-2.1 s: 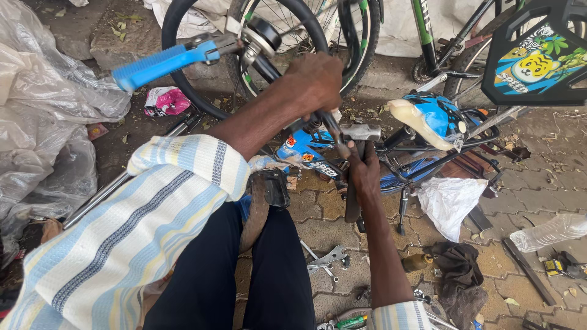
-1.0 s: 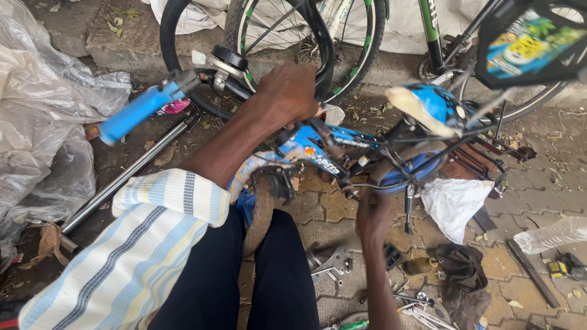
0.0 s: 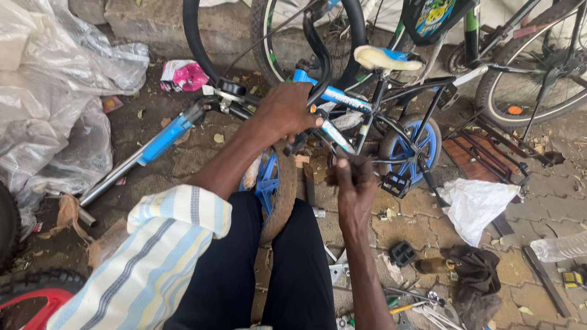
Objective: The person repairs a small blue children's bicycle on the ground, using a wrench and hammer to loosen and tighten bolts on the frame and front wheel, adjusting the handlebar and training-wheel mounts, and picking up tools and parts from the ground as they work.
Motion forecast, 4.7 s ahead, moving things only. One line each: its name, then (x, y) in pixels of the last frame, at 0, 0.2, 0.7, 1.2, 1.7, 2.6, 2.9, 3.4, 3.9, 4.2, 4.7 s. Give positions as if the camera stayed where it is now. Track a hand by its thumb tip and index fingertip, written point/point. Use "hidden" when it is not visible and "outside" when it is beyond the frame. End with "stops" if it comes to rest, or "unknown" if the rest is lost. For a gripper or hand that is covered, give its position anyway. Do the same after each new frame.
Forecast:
black handlebar with blue grips and bell: (289, 119) (292, 112) (307, 113) (306, 113) (306, 114) (307, 116) (307, 117) (312, 124) (290, 113) (272, 109) (287, 122)
left hand: (322, 123)/(306, 112) (319, 127)/(308, 107) (324, 131)/(328, 109) (322, 134)/(324, 107) (325, 136)/(323, 105) (325, 134)/(320, 107) (318, 136)/(317, 114) (309, 154)/(332, 122) (290, 121)/(244, 94) (238, 144)/(255, 143) (212, 123)/(193, 118)
right hand: (341, 160)/(342, 161) (323, 169)/(333, 165) (326, 175)/(334, 167) (324, 174)/(330, 171) (323, 173)/(330, 170) (324, 171)/(331, 167) (321, 172)/(329, 171) (351, 134)/(345, 125) (304, 98)/(295, 102) (289, 95)/(279, 97) (277, 114)/(277, 104)

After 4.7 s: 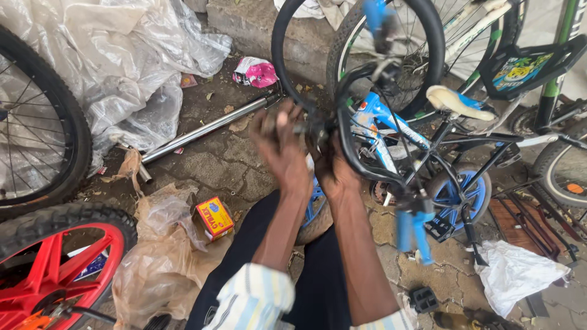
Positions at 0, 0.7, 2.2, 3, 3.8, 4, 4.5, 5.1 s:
black handlebar with blue grips and bell: (344, 138) (351, 165) (361, 160) (364, 160) (388, 156) (429, 149) (465, 165) (470, 186)
left hand: (282, 120)/(266, 112) (403, 114)/(389, 114) (422, 121)/(383, 94) (425, 114)/(390, 86) (421, 178)/(413, 163) (395, 218)/(375, 183) (365, 131)/(356, 123) (375, 147)/(345, 111)
right hand: (337, 128)/(339, 118) (340, 157)/(322, 146) (339, 165)/(322, 153) (340, 167)/(323, 153) (406, 158)/(397, 156) (410, 157)/(403, 152) (435, 179)/(437, 164) (435, 199)/(440, 185)

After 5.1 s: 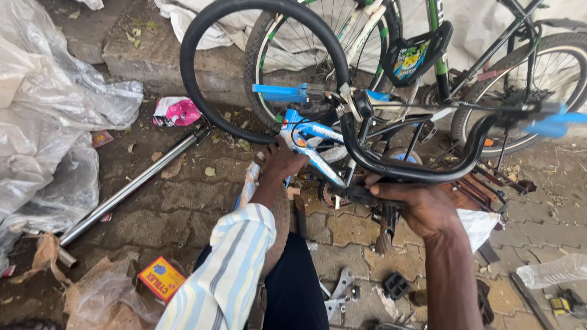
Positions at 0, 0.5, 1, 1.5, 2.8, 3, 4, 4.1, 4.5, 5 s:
small blue children's bicycle: (353, 151) (353, 157) (374, 175) (379, 185) (370, 180) (369, 177) (364, 178) stops
black handlebar with blue grips and bell: (399, 171) (385, 208) (430, 204) (418, 119) (409, 108) (403, 109) (383, 122) (384, 124) (381, 115) (382, 106)
left hand: (313, 156)/(276, 128) (317, 157)/(278, 125) (316, 202)/(292, 150) (293, 221)/(297, 167) (254, 180)/(299, 157) (256, 180)/(300, 158) (304, 139)/(302, 134) (302, 134)/(300, 131) (327, 146)/(317, 116) (334, 150)/(310, 120)
right hand: (375, 192)/(375, 178) (358, 226)/(358, 208) (389, 208)/(389, 202) (378, 118)/(382, 104) (372, 87)/(378, 80) (364, 93)/(369, 85) (350, 104)/(358, 102) (353, 103)/(360, 100) (350, 98)/(361, 98) (350, 96)/(368, 97)

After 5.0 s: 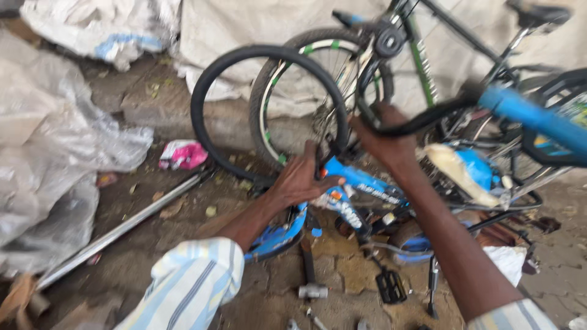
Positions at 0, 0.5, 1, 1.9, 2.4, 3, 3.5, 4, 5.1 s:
black handlebar with blue grips and bell: (385, 130) (387, 147) (385, 142) (385, 152) (383, 153) (385, 148) (379, 149) (376, 137) (371, 136)
left hand: (340, 178)/(314, 150) (340, 180)/(307, 125) (345, 174)/(310, 126) (341, 184)/(312, 144) (339, 184)/(316, 148) (321, 153)/(308, 130) (367, 117)/(352, 144) (382, 109)/(363, 126) (373, 111)/(364, 126)
right hand: (352, 122)/(369, 123) (352, 130)/(364, 126) (355, 125)/(363, 128) (471, 195)/(497, 151) (471, 162)/(518, 168) (475, 151)/(500, 134) (461, 162)/(468, 120) (455, 131)/(467, 131) (527, 62)/(439, 74)

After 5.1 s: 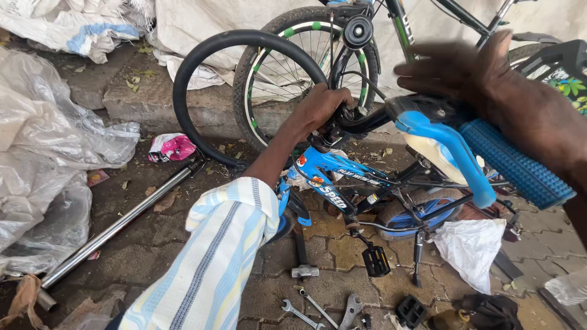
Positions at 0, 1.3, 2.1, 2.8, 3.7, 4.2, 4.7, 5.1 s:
black handlebar with blue grips and bell: (349, 124) (351, 137) (351, 145) (352, 147) (353, 140) (356, 141) (359, 142) (355, 148)
left hand: (353, 96)/(346, 112) (336, 96)/(330, 115) (333, 101)/(322, 118) (331, 101)/(320, 122) (333, 90)/(312, 101) unknown
right hand: (480, 53)/(408, 61) (355, 111)/(357, 115) (347, 108)/(354, 111) (346, 115)/(359, 117) (342, 109)/(357, 108) unknown

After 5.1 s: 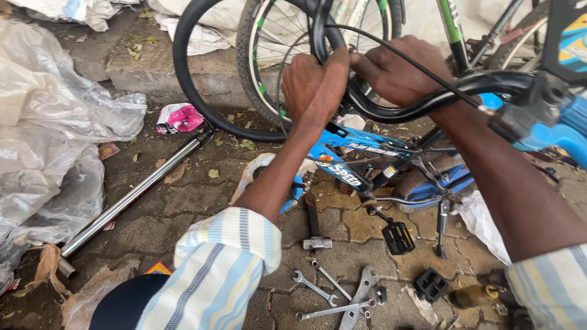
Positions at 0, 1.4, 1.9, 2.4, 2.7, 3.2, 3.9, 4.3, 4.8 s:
black handlebar with blue grips and bell: (371, 110) hidden (370, 98) (372, 115) (375, 118) (377, 126) (375, 129) (379, 125) (369, 77)
long silver ring wrench: (337, 310) (337, 310) (338, 310) (464, 225) (444, 183) (388, 66) (387, 69) (519, 88) (516, 249)

